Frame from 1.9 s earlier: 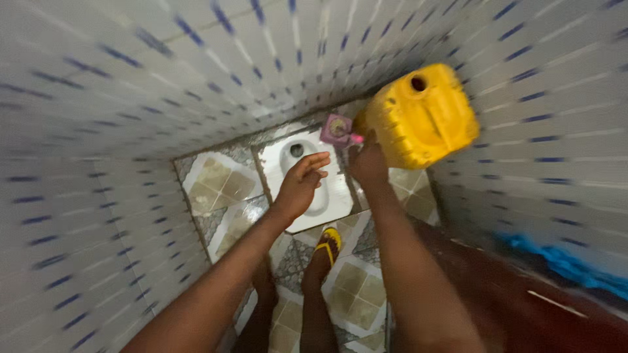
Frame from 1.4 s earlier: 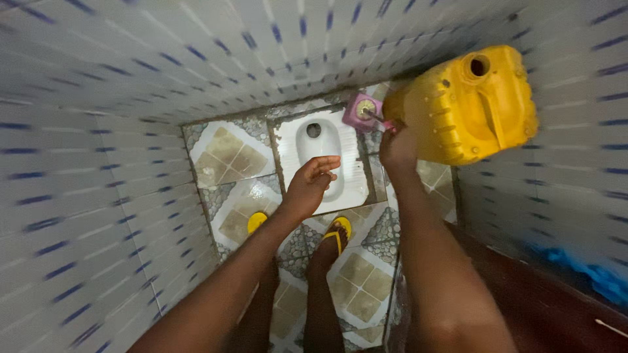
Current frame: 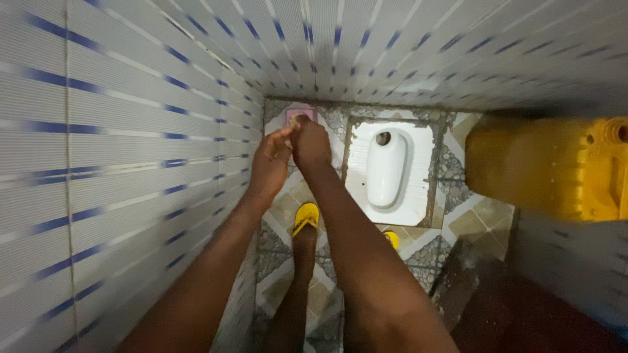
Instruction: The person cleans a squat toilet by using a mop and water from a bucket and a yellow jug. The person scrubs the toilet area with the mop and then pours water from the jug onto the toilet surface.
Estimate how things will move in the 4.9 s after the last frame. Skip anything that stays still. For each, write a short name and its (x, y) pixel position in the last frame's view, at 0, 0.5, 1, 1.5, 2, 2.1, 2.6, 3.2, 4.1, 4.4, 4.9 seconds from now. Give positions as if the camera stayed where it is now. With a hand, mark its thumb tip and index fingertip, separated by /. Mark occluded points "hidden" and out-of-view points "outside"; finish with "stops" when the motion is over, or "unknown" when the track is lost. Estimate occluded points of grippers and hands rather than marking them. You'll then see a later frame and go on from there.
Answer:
yellow plastic jug: (551, 167) (551, 167) (570, 163) (561, 159) (555, 161) (559, 165) (554, 162) stops
left hand: (288, 147)/(291, 132) (355, 153)/(360, 133) (563, 201)/(573, 182) outside outside outside outside unknown
right hand: (297, 127)/(298, 124) (405, 151)/(408, 147) (615, 191)/outside (608, 204)/outside (590, 194)/outside (593, 192)/outside outside unknown

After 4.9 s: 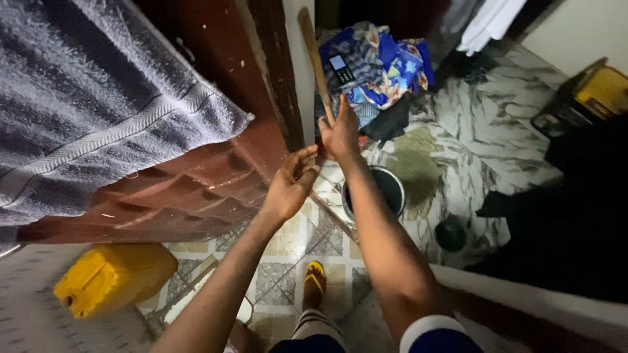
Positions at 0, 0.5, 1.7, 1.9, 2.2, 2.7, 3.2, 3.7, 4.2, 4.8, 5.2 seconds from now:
mop with pink wooden handle: (334, 123) (349, 147) (380, 176) (386, 168) (382, 182) (385, 170) (375, 166) (287, 216) (138, 261) outside outside
left hand: (315, 172)/(314, 151) (320, 184)/(322, 167) (321, 216)/(327, 199) (325, 217)/(330, 200) (326, 219)/(331, 202) (328, 218)/(334, 202) (334, 225)/(339, 202) (284, 264)/(272, 211) outside/(107, 330) outside outside
right hand: (321, 120)/(342, 97) (346, 147)/(345, 150) (371, 159)/(374, 176) (379, 148)/(380, 166) (375, 166)/(375, 180) (376, 139)/(379, 163) (348, 125)/(359, 166) unknown

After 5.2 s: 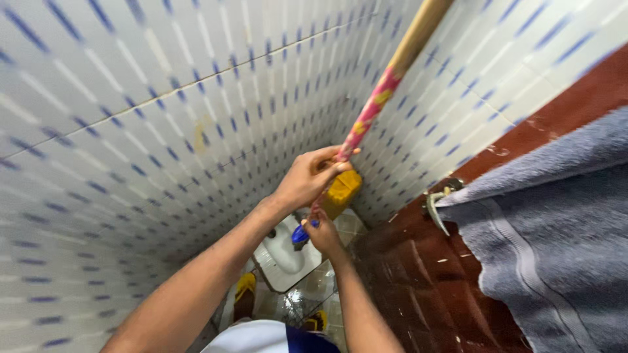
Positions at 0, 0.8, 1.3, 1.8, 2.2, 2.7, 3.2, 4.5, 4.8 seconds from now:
mop with pink wooden handle: (351, 145) (359, 127) (353, 122) (341, 100) (328, 87) (329, 94) (317, 104) (288, 114) (281, 116)
left hand: (347, 166)/(353, 149) (281, 205)/(280, 193) (288, 218)/(278, 181) (295, 203)/(293, 184) (302, 198)/(299, 186) (310, 194)/(307, 181) (303, 184)/(304, 185) (276, 179)/(273, 182) (270, 182)/(267, 184)
right hand: (305, 222)/(313, 209) (311, 177)/(312, 181) (308, 144)/(305, 148) (306, 120)/(305, 130) (301, 109)/(308, 111) (313, 141)/(328, 123) (315, 220)/(313, 228) (300, 191)/(300, 196) (297, 192)/(294, 198)

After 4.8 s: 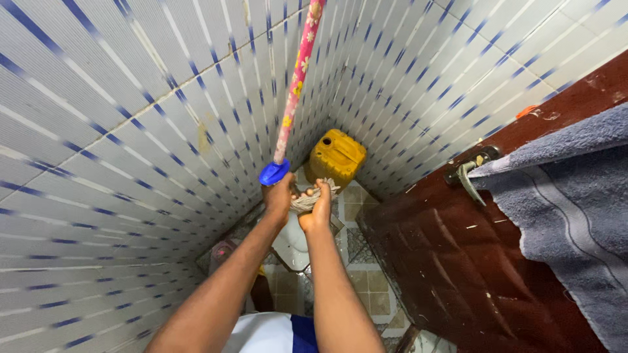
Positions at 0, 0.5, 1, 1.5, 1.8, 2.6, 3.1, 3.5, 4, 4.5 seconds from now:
mop with pink wooden handle: (292, 101) (284, 98) (280, 97) (280, 96) (294, 97) (290, 92) (297, 93) (302, 92) (319, 95) (354, 109)
left hand: (292, 176)/(290, 179) (285, 172)/(282, 175) (281, 173)/(276, 173) (281, 170)/(277, 171) (296, 169)/(291, 169) (289, 164)/(286, 169) (294, 165)/(289, 167) (297, 169)/(294, 169) (310, 184)/(310, 176) (310, 204)/(312, 163)
right hand: (321, 182)/(318, 188) (344, 181)/(329, 191) (322, 182)/(318, 192) (301, 187)/(294, 179) (278, 219)/(283, 193) (286, 200)/(299, 199) (290, 203)/(304, 200) (294, 203)/(302, 201) (310, 153)/(310, 139) (325, 167)/(330, 158)

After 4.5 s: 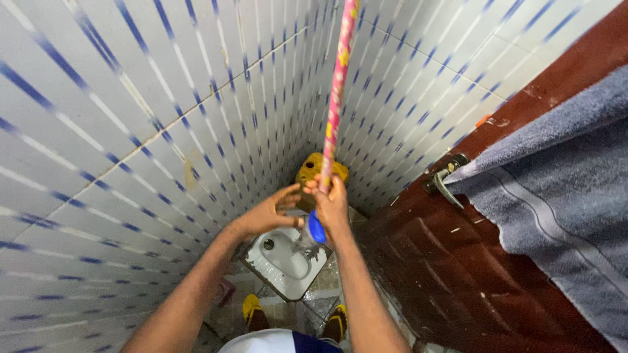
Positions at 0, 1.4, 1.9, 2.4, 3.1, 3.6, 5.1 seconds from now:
mop with pink wooden handle: (332, 132) (439, 178) (448, 192) (432, 183) (380, 117) (370, 119) (564, 334)
reddish-brown door: (476, 245) (476, 245) (476, 245) (476, 245) (511, 242) (498, 184) outside
left hand: (301, 226)/(298, 187) (475, 222)/(477, 224) (482, 232)/(482, 234) (449, 203)/(450, 206) (388, 147)/(393, 153) (372, 143)/(378, 150) outside
right hand: (311, 189)/(315, 180) (413, 264)/(410, 264) (433, 272)/(431, 266) (468, 237)/(483, 221) (414, 189)/(444, 177) (351, 181)/(364, 184) outside

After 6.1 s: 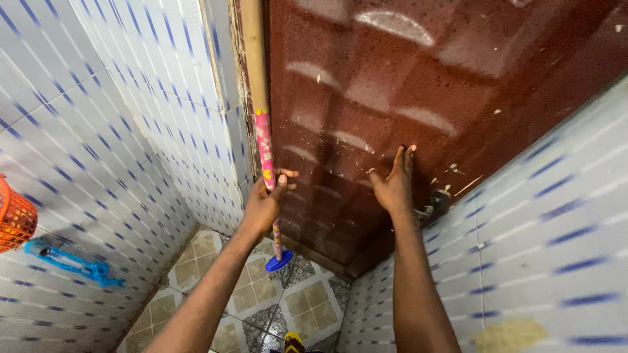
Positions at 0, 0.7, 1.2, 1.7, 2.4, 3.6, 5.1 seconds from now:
mop with pink wooden handle: (266, 162) (247, 164) (224, 208) (154, 224) (166, 250) (202, 202) (231, 250)
reddish-brown door: (392, 118) (306, 152) stops
left hand: (284, 177)/(292, 174) (266, 178)/(270, 176) (242, 229)/(241, 226) (113, 338)/(115, 322) outside/(66, 351) (182, 312)/(177, 300) (202, 300)/(195, 292)
right hand: (371, 172)/(405, 145) (353, 155)/(363, 137) (209, 151)/(206, 144) (142, 156)/(159, 177) (163, 199)/(168, 210) (190, 136)/(206, 154) (226, 190)/(237, 193)

